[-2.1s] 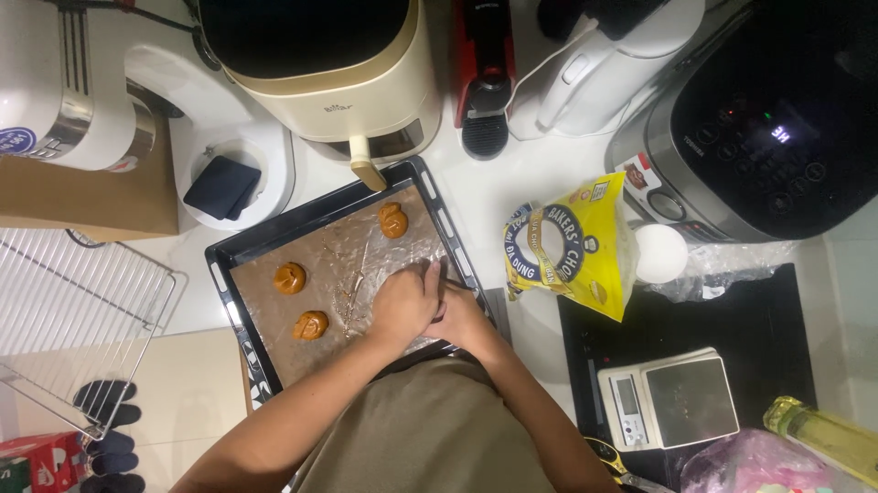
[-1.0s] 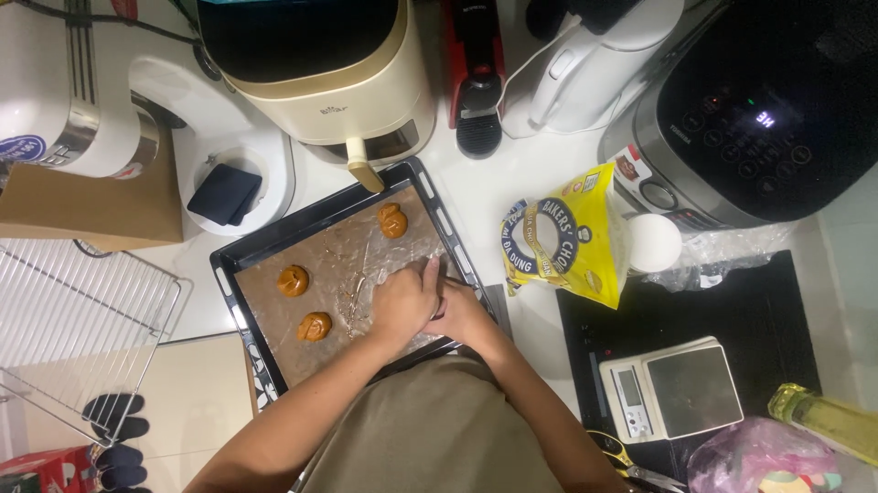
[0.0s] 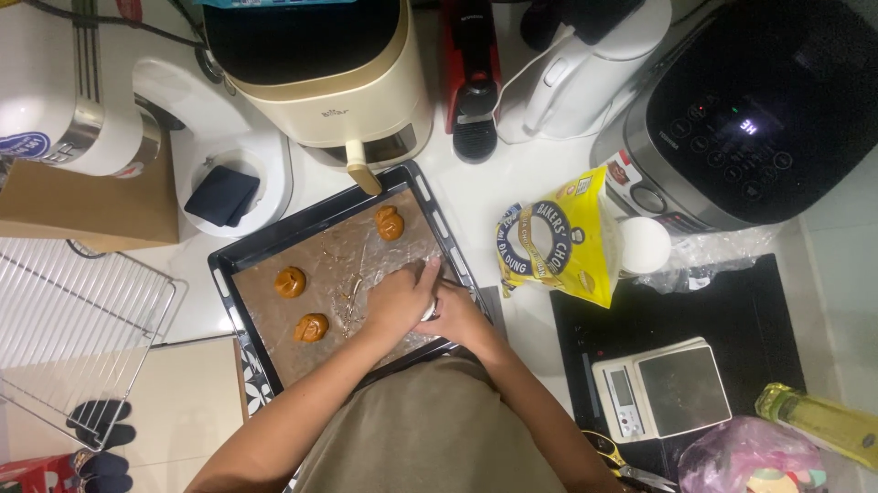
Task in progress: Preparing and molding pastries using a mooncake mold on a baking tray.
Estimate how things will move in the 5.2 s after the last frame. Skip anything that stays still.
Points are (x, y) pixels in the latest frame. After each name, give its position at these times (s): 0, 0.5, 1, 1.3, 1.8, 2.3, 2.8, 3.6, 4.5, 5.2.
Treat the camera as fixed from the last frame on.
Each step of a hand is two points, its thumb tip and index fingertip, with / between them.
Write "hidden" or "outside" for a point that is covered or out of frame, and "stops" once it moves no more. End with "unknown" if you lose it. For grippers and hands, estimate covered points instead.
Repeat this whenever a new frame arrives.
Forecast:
white mooncake press mold: (429, 308) (430, 311) (419, 304) (416, 301) (417, 304) (418, 302) (419, 301) (412, 298) (408, 301) (383, 306)
clear plastic wrap sheet: (366, 288) (366, 288) (366, 288) (366, 288) (437, 330) (438, 331) (435, 331) (422, 335) (397, 348) (371, 354)
left hand: (437, 262)/(429, 280) (428, 263)/(421, 280) (433, 266)/(425, 283) (433, 267)/(428, 283) (432, 270)/(419, 302) (426, 268)/(416, 295) (425, 266)/(412, 294) (412, 260)/(405, 291) (402, 258)/(400, 301) (360, 267)/(368, 320)
right hand: (415, 328)/(417, 289) (412, 324)/(417, 287) (411, 333)/(417, 279) (440, 321)/(442, 278) (461, 311)/(455, 295) (460, 309)/(452, 295) (455, 308)/(447, 296) (450, 308)/(444, 294) (448, 284)/(419, 293) (435, 285)/(409, 295)

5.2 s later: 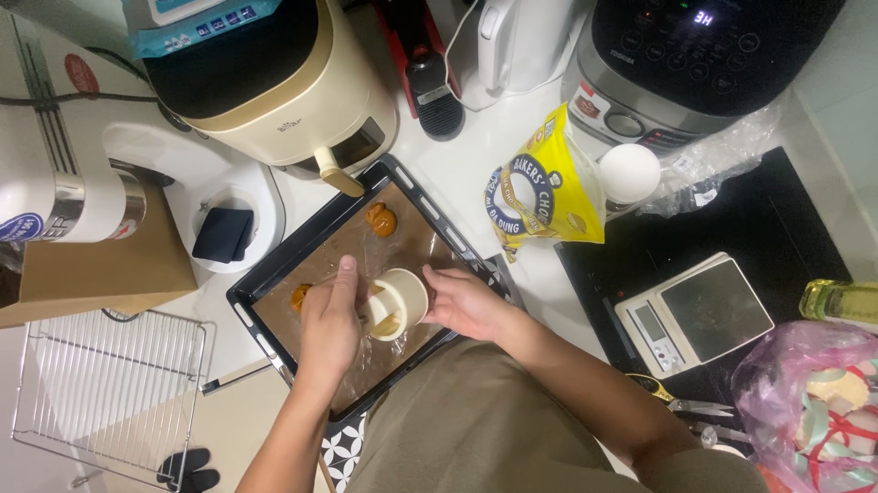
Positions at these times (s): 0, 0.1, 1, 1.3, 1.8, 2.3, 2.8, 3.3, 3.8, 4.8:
white mooncake press mold: (394, 303) (382, 302) (356, 289) (347, 297) stops
round patterned mooncake: hidden (426, 289) (429, 285) (433, 280) (421, 288) (406, 301) (405, 306) (414, 295) (425, 298) (419, 325)
clear plastic wrap sheet: (383, 344) (375, 350) (421, 299) (405, 298) (389, 313) (375, 327) (389, 330) (391, 321) (402, 315) (404, 306)
left hand: (343, 259)/(366, 309) (321, 265)/(352, 311) (329, 245)/(330, 276) (390, 315)/(380, 303) (380, 333)/(371, 322) (348, 330)/(350, 326) (381, 334)/(387, 319) (364, 323)/(370, 319) (389, 333)/(392, 328) (407, 328)/(407, 318)
right hand: (430, 266)/(407, 281) (435, 260)/(410, 276) (434, 250)/(409, 273) (437, 244)/(411, 272) (427, 250)/(397, 279) (411, 261)/(388, 287) (405, 269)/(396, 291) (402, 263)/(401, 278) (400, 281)/(416, 283) (405, 264)/(430, 273)

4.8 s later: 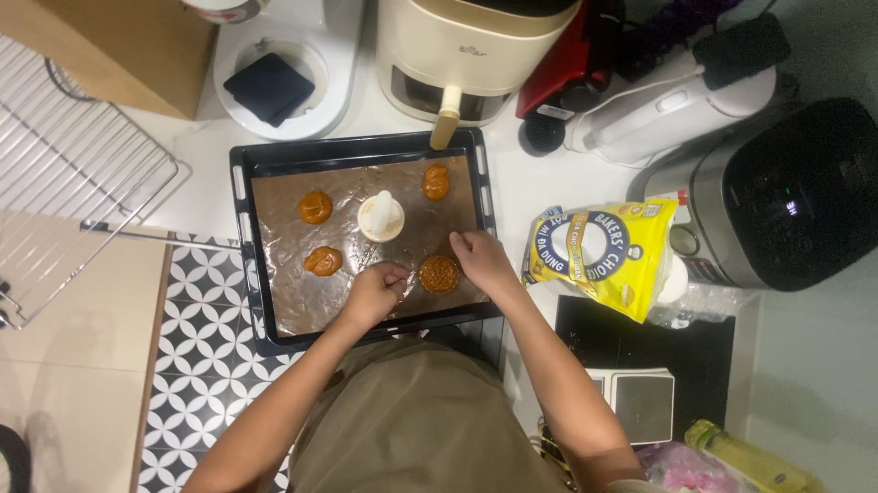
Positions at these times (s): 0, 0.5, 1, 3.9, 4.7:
clear plastic wrap sheet: (418, 267) (423, 352) (401, 414) hidden hidden
left hand: (403, 285)/(407, 277) (428, 363)/(422, 347) (399, 431)/(410, 404) outside outside
right hand: (452, 234)/(462, 255) (441, 354)/(427, 346) (416, 412)/(416, 401) outside outside

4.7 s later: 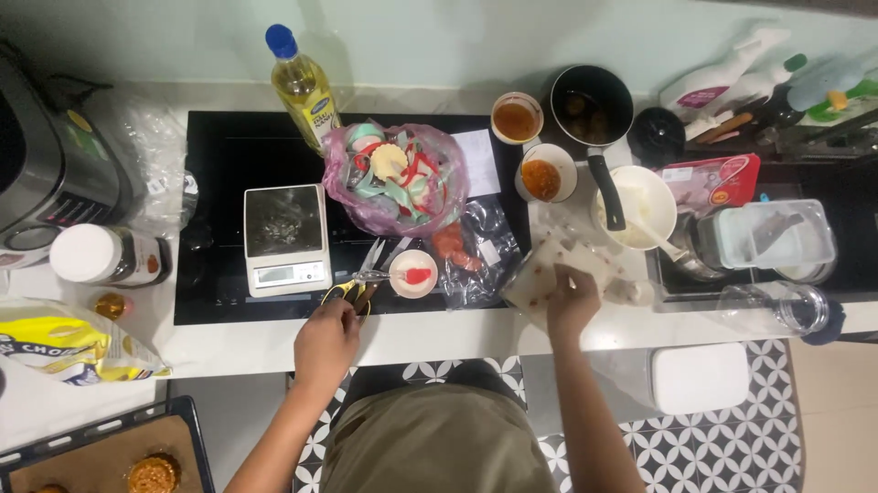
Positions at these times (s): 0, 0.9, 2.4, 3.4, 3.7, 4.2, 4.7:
plastic packet of white paste: (560, 278) (578, 293) (570, 298) (582, 290) stops
small kitchen knife: (368, 266) (374, 267) (499, 305) (509, 302) stops
left hand: (354, 315)/(349, 313) (368, 312)/(351, 296) (482, 326)/(472, 326) (498, 309)/(480, 306) (495, 306)/(479, 305) (501, 306)/(482, 303) (492, 314)/(480, 313)
right hand: (555, 272)/(554, 267) (555, 317)/(574, 302) (590, 354)/(556, 283) (566, 318)/(563, 290) (567, 324)/(561, 294) stops

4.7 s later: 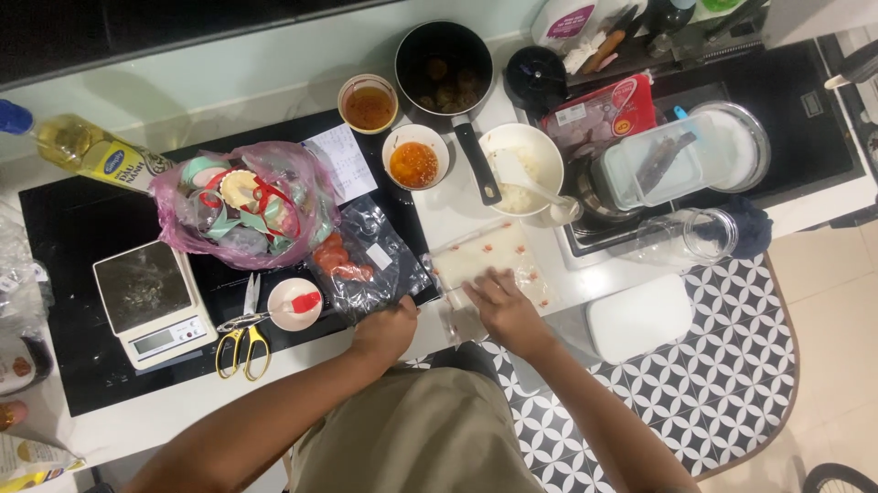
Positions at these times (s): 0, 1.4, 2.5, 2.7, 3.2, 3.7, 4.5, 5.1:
plastic packet of white paste: (488, 275) (504, 263) (517, 250) (515, 250) (517, 248) (512, 251) (506, 261) (497, 252)
small kitchen knife: (424, 304) (480, 312) (495, 298) (495, 300) (497, 298) (494, 305) (479, 314) (460, 343)
left hand: (411, 316)/(399, 318) (497, 351)/(489, 349) (524, 324)/(510, 334) (525, 323)/(509, 335) (528, 323)/(505, 334) (521, 331)/(501, 331) (488, 344)/(475, 340) (450, 382)/(445, 375)
right hand: (485, 311)/(465, 284) (507, 293)/(496, 272) (535, 294)/(506, 298) (534, 292)/(503, 296) (540, 291)/(501, 297) (533, 295)/(496, 297) (526, 298)/(507, 267) (465, 303)/(450, 285)

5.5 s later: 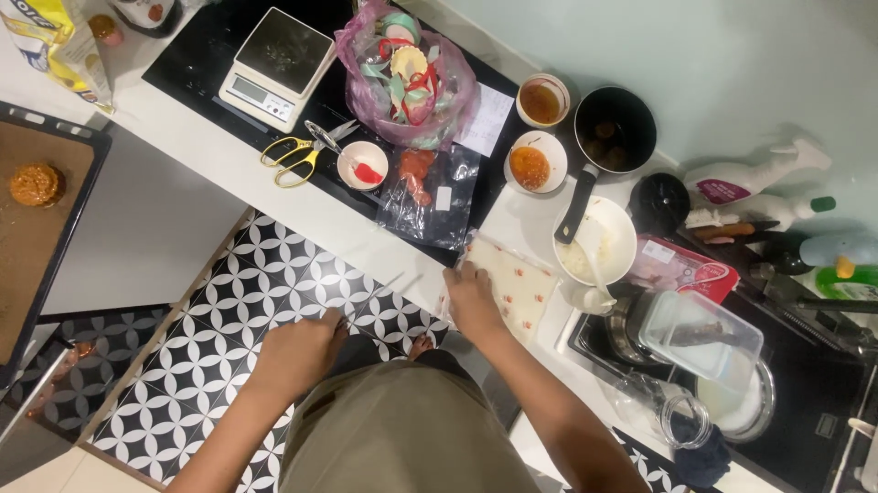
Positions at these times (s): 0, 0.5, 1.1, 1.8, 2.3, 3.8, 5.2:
small kitchen knife: (368, 300) (447, 271) hidden hidden hidden hidden (277, 112)
small lump of white paste: (493, 287) (505, 280) (398, 184) (288, 107) hidden hidden hidden
left hand: (343, 330)/(331, 325) (420, 286)/(419, 279) (347, 235)/(349, 233) (206, 128)/(204, 89) (114, 81)/(111, 68) (124, 82)/(79, 22) (104, 66)/(98, 50)
right hand: (464, 300)/(452, 274) (513, 249)/(499, 263) (417, 160)/(386, 151) (292, 55)/(273, 91) outside/(205, 57) (176, 19)/(129, 44) (149, 39)/(105, 60)

